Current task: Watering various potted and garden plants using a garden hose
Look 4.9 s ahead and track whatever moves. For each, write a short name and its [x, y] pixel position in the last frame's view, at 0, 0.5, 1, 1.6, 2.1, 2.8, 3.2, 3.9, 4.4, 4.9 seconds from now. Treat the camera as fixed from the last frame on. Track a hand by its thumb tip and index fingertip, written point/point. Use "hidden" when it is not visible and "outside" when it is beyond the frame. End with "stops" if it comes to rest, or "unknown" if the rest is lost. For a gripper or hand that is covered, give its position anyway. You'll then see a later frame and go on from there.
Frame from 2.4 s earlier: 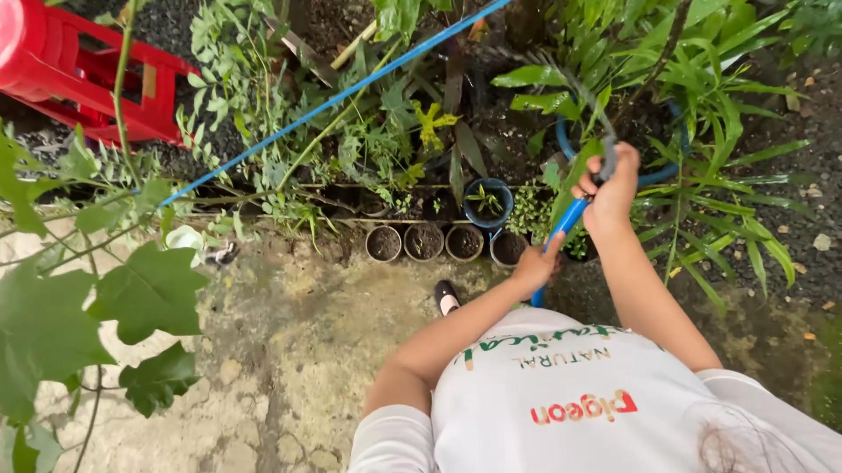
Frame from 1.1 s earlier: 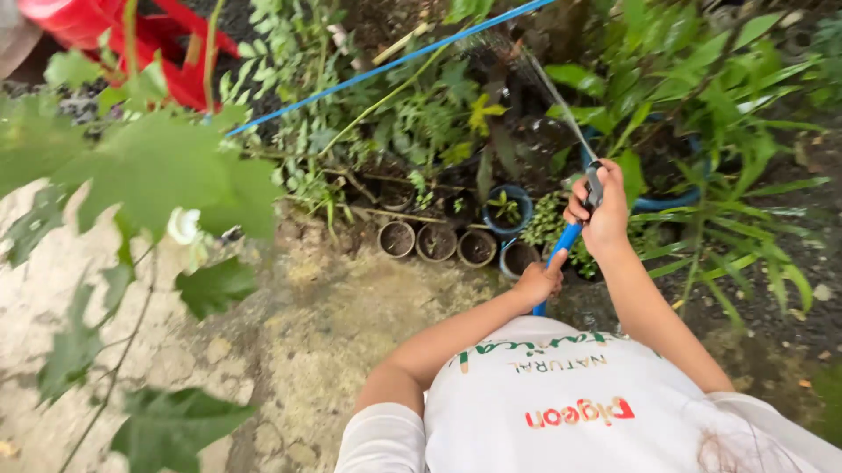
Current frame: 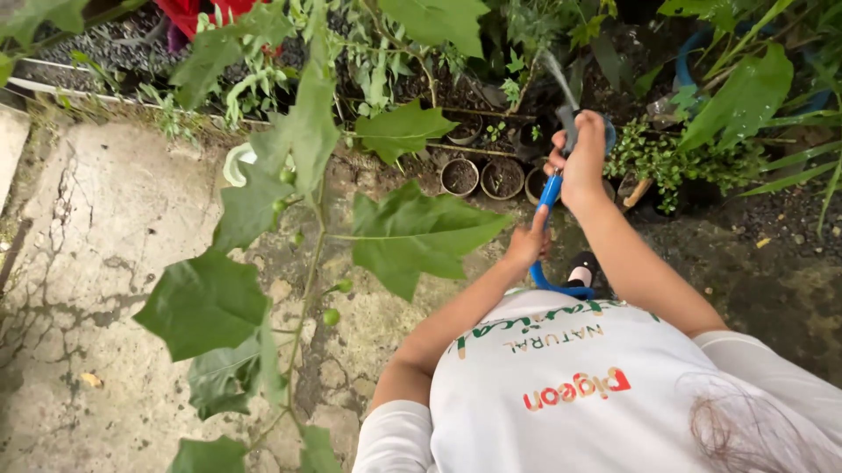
blue garden hose with gray spray nozzle: [550, 191] [525, 196] [534, 194] [560, 199] [583, 200] [558, 191] [557, 196] [591, 237] [627, 288] [659, 380]
left hand: [549, 206]/[549, 243] [527, 208]/[534, 246] [536, 208]/[540, 247] [555, 213]/[545, 248] [576, 212]/[567, 250] [556, 206]/[564, 244] [550, 209]/[557, 248] [585, 247]/[581, 284] [617, 294]/[606, 332] [640, 378]/[613, 401]
right hand: [578, 117]/[579, 114] [538, 124]/[535, 124] [543, 125]/[545, 126] [612, 141]/[612, 139] [631, 139]/[630, 138] [569, 124]/[570, 126] [576, 136]/[571, 137] [619, 180]/[608, 187] [674, 236]/[658, 235] [760, 376]/[750, 366]

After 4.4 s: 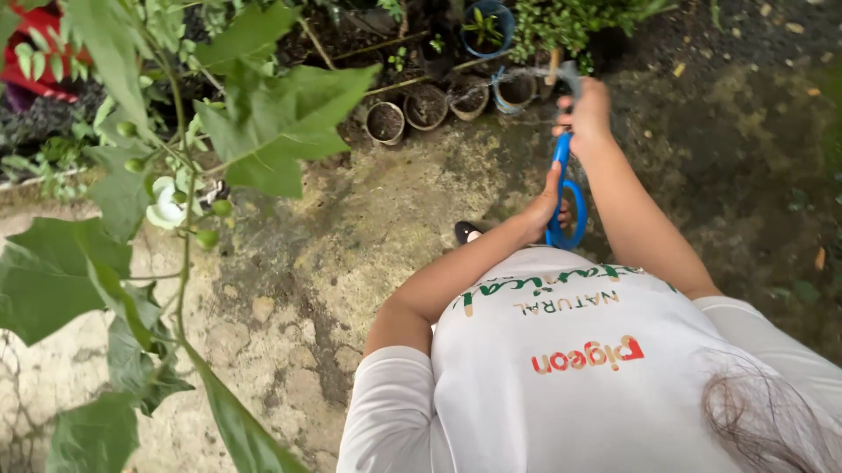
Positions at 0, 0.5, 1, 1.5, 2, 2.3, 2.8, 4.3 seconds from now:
blue garden hose with gray spray nozzle: [562, 150] [617, 220] [505, 247] [340, 263] [242, 288] [244, 278] [252, 262] [236, 266]
left hand: [554, 160]/[559, 201] [601, 226]/[587, 259] [501, 245]/[516, 278] [353, 256]/[373, 291] [267, 282]/[292, 311] [262, 279]/[283, 311] [268, 267]/[287, 300] [243, 272]/[260, 302]
right hand: [584, 79]/[570, 85] [700, 171]/[688, 167] [517, 191]/[515, 178] [301, 215]/[303, 210] [195, 243]/[197, 242] [211, 226]/[213, 225] [223, 209]/[223, 209] [230, 222]/[230, 219]

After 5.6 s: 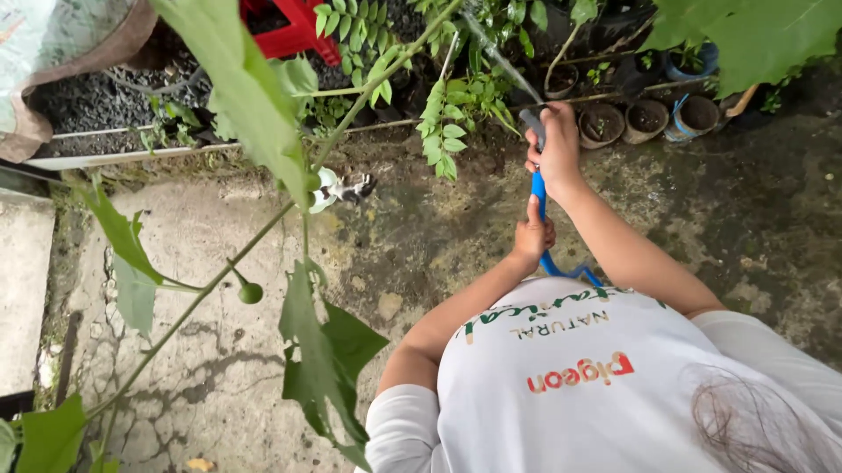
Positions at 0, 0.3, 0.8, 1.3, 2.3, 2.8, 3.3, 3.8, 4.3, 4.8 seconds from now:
blue garden hose with gray spray nozzle: [538, 185] [530, 188] [551, 177] [559, 172] [552, 108] [546, 164] [528, 172] [512, 183] [470, 171] [440, 165]
left hand: [533, 193]/[541, 232] [525, 196]/[532, 232] [547, 188]/[537, 224] [555, 181]/[544, 217] [543, 122]/[546, 164] [540, 175]/[563, 214] [525, 182]/[550, 216] [507, 189]/[539, 223] [468, 180]/[493, 209] [438, 169]/[467, 194]
right hand: [545, 109]/[540, 116] [544, 115]/[538, 119] [586, 103]/[572, 104] [591, 96]/[584, 97] [580, 12]/[573, 15] [546, 83]/[542, 82] [525, 94]/[521, 91] [492, 105]/[490, 108] [448, 98]/[446, 103] [403, 91]/[399, 98]

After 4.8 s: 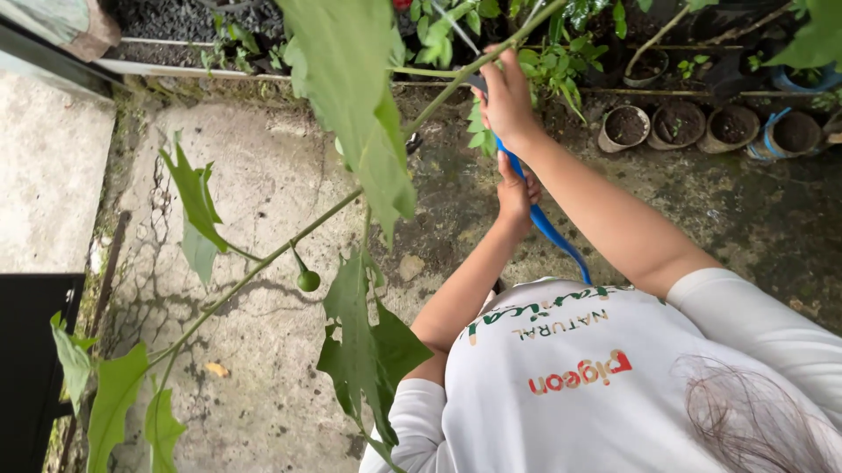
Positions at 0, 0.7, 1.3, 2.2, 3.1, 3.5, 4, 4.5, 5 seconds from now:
blue garden hose with gray spray nozzle: [505, 148] [491, 181] [463, 106] [484, 99] [515, 111] [555, 103] [602, 99] [651, 105] [701, 114]
left hand: [501, 152]/[526, 184] [413, 104]/[460, 125] [441, 98]/[485, 115] [486, 107]/[518, 139] [519, 120]/[546, 156] [553, 113]/[584, 152] [600, 114]/[619, 158] [647, 120]/[658, 170] [692, 127]/[702, 180]
right hand: [486, 61]/[479, 68] outside/[371, 13] outside/[403, 13] [420, 29]/[424, 54] [455, 35]/[467, 62] [513, 16]/[513, 48] [566, 10]/[563, 44] [625, 10]/[620, 50] [688, 13]/[675, 53]

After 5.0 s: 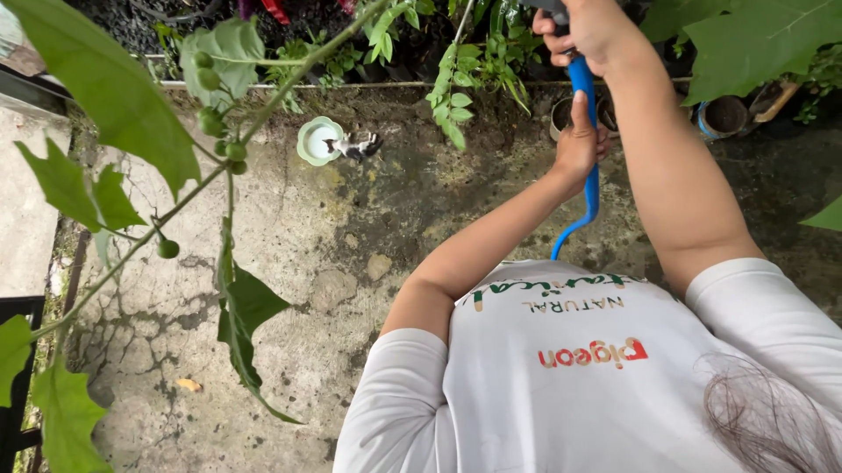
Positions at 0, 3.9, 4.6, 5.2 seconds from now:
blue garden hose with gray spray nozzle: [580, 76] [610, 55] [544, 28] outside
left hand: [578, 90]/[595, 141] [605, 76]/[608, 130] [533, 48]/[542, 97] outside/[460, 27]

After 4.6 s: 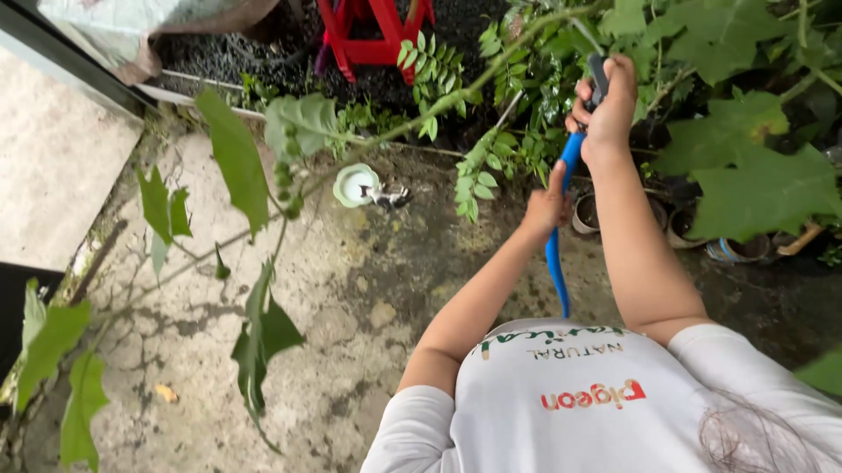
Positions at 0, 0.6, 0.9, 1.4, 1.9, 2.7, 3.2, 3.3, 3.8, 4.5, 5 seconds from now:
blue garden hose with gray spray nozzle: [572, 148] [507, 74] [498, 70] [508, 61] [525, 65] [537, 63] [553, 46] [557, 44] [559, 54] [553, 62] [521, 48]
left hand: [561, 161]/[563, 202] [505, 95]/[501, 130] [497, 88]/[494, 123] [507, 81]/[505, 117] [522, 86]/[520, 123] [535, 83]/[530, 119] [547, 69]/[543, 109] [550, 69]/[547, 108] [553, 76]/[548, 117] [551, 85]/[550, 122] [522, 72]/[528, 108]
right hand: [608, 63]/[600, 71] outside outside outside outside outside outside outside outside outside outside

